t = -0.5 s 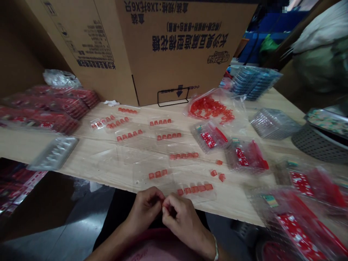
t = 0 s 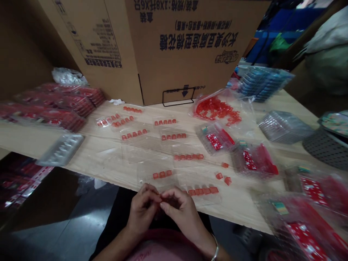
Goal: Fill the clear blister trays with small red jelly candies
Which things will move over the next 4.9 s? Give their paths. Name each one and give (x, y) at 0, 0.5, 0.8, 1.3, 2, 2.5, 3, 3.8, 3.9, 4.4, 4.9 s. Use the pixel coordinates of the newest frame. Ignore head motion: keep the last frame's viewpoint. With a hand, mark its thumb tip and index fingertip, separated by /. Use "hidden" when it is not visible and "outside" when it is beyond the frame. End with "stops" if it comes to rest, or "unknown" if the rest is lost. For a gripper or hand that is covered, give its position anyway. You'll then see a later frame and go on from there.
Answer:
small red jelly candy: (160, 197) (148, 180) (149, 179) (151, 176) stops
small red jelly candy: (225, 165) (225, 165) (225, 165) (217, 163) (166, 189) (148, 182) (143, 176) stops
small red jelly candy: (219, 175) (219, 175) (219, 175) (219, 175) (219, 175) (219, 175) (219, 175) (216, 168) (201, 176) (166, 186) (146, 156)
small red jelly candy: (227, 181) (227, 181) (227, 181) (227, 181) (227, 181) (227, 181) (227, 181) (227, 181) (227, 181) (227, 181) (213, 169)
left hand: (160, 199)/(160, 206) (142, 184)/(145, 181) (148, 180)/(149, 176) (154, 184)/(157, 177) (167, 191)/(162, 191) (142, 188)/(144, 184) (143, 181)/(144, 177) (174, 186)/(180, 186) (180, 187)/(183, 184) (167, 188)/(161, 185) (151, 156)/(147, 157)
right hand: (162, 206)/(161, 202) (150, 180)/(148, 183) (153, 182)/(149, 182) (213, 167)/(208, 164) (169, 193)/(168, 194) (148, 186)/(145, 189) (162, 179)/(159, 178) (214, 172)/(211, 174) (201, 179)/(198, 181) (180, 182)/(177, 185) (211, 172)/(208, 169)

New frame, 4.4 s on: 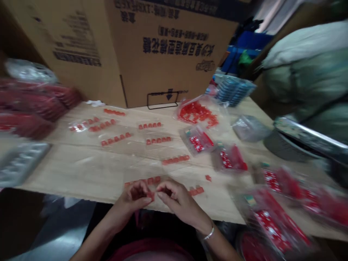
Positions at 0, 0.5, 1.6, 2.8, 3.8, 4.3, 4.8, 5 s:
small red jelly candy: (151, 196) (129, 164) hidden (139, 164) (133, 156) (135, 153) stops
small red jelly candy: (208, 178) (197, 172) (141, 154) stops
left hand: (152, 198)/(146, 195) (135, 164)/(131, 165) (138, 156)/(138, 158) (141, 168)/(141, 167) (130, 166)/(131, 162) (129, 166)/(130, 161) (130, 165)/(132, 160) (127, 165)/(130, 162)
right hand: (166, 189)/(163, 192) (195, 175)/(193, 172) (143, 158)/(138, 157) (139, 164)/(143, 168) (134, 158)/(135, 158) (183, 122)/(181, 123) (187, 111)/(186, 113) (187, 110)/(189, 114)

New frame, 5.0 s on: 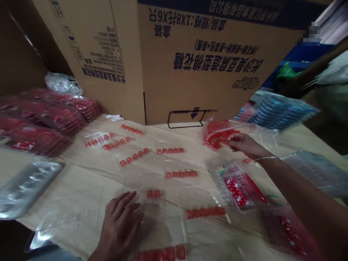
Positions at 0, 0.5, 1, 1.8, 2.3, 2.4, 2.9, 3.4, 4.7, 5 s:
small red jelly candy: hidden hidden (154, 227) (142, 192) stops
small red jelly candy: hidden hidden hidden hidden (137, 228) (138, 229) (140, 244) (140, 242) (144, 233) (138, 236)
left hand: (139, 215)/(143, 209) (151, 209)/(158, 205) (159, 240)/(158, 231) (135, 220)/(137, 205) (138, 232)/(143, 220) (140, 235)/(140, 225) (144, 247)/(143, 246) (143, 251)/(144, 242) (147, 232)/(145, 229) (144, 230)/(137, 231)
right hand: (222, 138)/(224, 144) (167, 221)/(160, 222) (164, 239)/(159, 239) (142, 205)/(140, 209) (144, 227)/(141, 229) (144, 230)/(142, 232) (144, 242)/(143, 245) (147, 240)/(143, 240) (149, 238)/(149, 242) (143, 239)/(139, 241)

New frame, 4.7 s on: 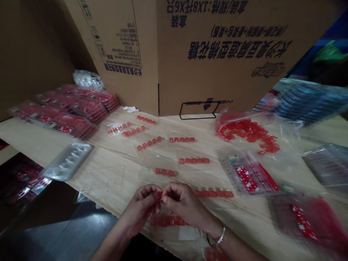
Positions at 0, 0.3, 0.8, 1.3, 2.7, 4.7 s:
small red jelly candy: (160, 196) (156, 198) (152, 170) stops
small red jelly candy: hidden hidden hidden (137, 189) (153, 190) (145, 169)
left hand: (163, 195)/(161, 195) (160, 194)/(154, 196) (147, 177)/(147, 178) (120, 170)/(138, 167) (154, 194)/(152, 192) unknown
right hand: (164, 200)/(164, 203) (159, 202)/(157, 202) (151, 171)/(151, 175) (144, 191)/(138, 191) (154, 195)/(153, 194) (259, 138)/(261, 135)

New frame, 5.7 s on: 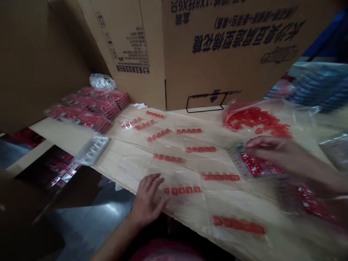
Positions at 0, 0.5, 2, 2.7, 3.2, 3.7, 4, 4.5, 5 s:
small red jelly candy: hidden hidden (137, 184) (139, 169) stops
small red jelly candy: hidden hidden hidden hidden hidden (137, 181) (137, 182) (138, 170) (136, 168)
handful of red jelly candies: (251, 149) (151, 186) (134, 192) (125, 186) (128, 189) (132, 186) (128, 186) (121, 186) (129, 193)
left hand: (169, 198)/(167, 182) (149, 175)/(154, 176) (142, 184)/(141, 188) (125, 173)/(137, 178) (127, 173)/(142, 176) (140, 185)/(142, 180) (140, 185)/(144, 181) (114, 172)/(130, 172) (122, 172)/(140, 171)
right hand: (242, 146)/(244, 149) (158, 182)/(148, 182) (139, 190)/(143, 187) (140, 173)/(137, 172) (139, 187)/(138, 187) (140, 180)/(144, 183) (136, 184)/(143, 184) (139, 170)/(137, 173) (134, 188)/(131, 192)

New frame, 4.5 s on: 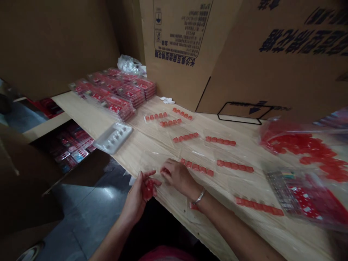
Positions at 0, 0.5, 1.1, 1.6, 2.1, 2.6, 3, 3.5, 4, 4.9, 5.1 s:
small red jelly candy: hidden hidden (172, 187) (170, 192) (170, 195) (166, 189) (156, 169) stops
handful of red jelly candies: (148, 188) (157, 199) hidden hidden hidden hidden (145, 187) (152, 190) (168, 194) (161, 195) (164, 195)
left hand: (145, 171)/(156, 172) (155, 174)/(166, 174) (172, 187)/(173, 183) (169, 195)/(175, 188) (173, 198)/(177, 192) (169, 188)/(163, 191) (148, 172)/(147, 170) (140, 170)/(154, 167) (169, 193)/(165, 185) (162, 192)/(160, 193) (165, 199)/(166, 197)
right hand: (163, 172)/(162, 174) (161, 193)/(157, 197) (175, 188)/(174, 189) (176, 192)/(172, 194) (174, 197)/(172, 199) (167, 194)/(168, 193) (155, 169)/(155, 171) (155, 193)/(150, 189) (172, 196)/(167, 193) (162, 195)/(163, 193) (168, 197)/(165, 196)

